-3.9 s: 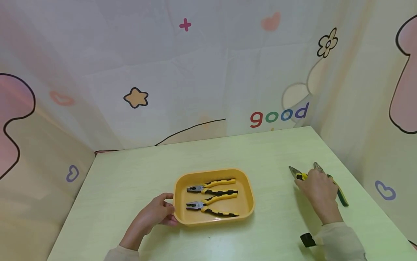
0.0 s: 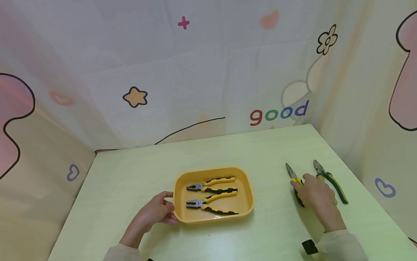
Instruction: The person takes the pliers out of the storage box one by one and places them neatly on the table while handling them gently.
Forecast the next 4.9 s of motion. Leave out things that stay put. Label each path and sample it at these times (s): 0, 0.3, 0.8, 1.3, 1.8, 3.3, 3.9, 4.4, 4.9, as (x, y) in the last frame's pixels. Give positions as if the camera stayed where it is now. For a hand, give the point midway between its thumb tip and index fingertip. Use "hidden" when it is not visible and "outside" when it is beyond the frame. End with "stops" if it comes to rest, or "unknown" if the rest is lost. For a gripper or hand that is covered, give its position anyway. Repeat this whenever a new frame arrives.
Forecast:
right hand: (295, 177) (294, 173) (288, 167) (286, 162) (279, 161) (245, 175) (234, 182) (226, 189) (221, 195)

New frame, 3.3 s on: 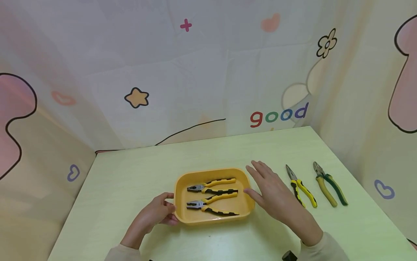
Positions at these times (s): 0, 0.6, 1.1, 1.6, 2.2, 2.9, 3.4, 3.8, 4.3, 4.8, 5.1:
right hand: (245, 176) (235, 183) (227, 190) (221, 195) (219, 200) (218, 205) stops

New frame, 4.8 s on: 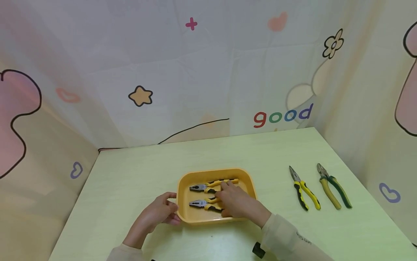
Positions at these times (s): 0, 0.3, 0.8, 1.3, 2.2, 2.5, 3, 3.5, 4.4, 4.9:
yellow and black combination pliers: (212, 204) (212, 203) (211, 201) (211, 199) (206, 199) (205, 200) (205, 201) (207, 200) (210, 195) (210, 192)
right hand: (220, 202) (219, 202) (217, 198) (217, 199) (212, 198) (210, 200) (212, 201) (214, 200) (216, 195) (217, 191)

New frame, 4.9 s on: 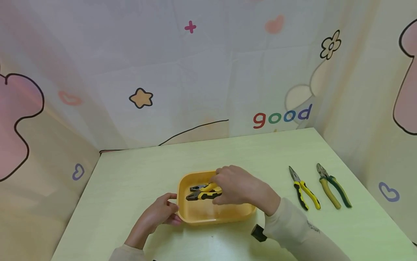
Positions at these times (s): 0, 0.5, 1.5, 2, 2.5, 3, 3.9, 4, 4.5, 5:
yellow and black combination pliers: (210, 191) (210, 188) (209, 177) (210, 174) (209, 174) (210, 174) (214, 171) (215, 171) (221, 166) (231, 161)
right hand: (216, 191) (217, 187) (217, 176) (218, 174) (218, 173) (219, 173) (221, 173) (222, 173) (228, 168) (236, 164)

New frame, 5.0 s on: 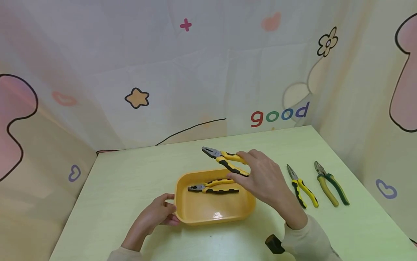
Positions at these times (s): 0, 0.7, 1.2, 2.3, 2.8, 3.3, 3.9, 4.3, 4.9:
yellow and black combination pliers: (228, 161) (245, 154) (261, 151) (289, 148) (295, 148) (295, 148) (291, 153) (289, 156) (288, 163)
right hand: (234, 163) (250, 158) (264, 155) (288, 153) (294, 153) (293, 154) (289, 158) (287, 161) (284, 170)

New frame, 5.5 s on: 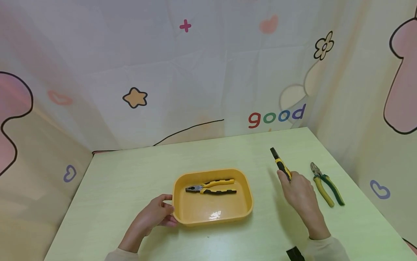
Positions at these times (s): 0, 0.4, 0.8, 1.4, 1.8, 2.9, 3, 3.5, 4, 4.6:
yellow and black combination pliers: (283, 168) (281, 171) (279, 174) (276, 178) (275, 180) (274, 181) (274, 182) (272, 184) stops
right hand: (280, 174) (278, 176) (276, 178) (275, 181) (273, 184) (272, 186) (272, 186) stops

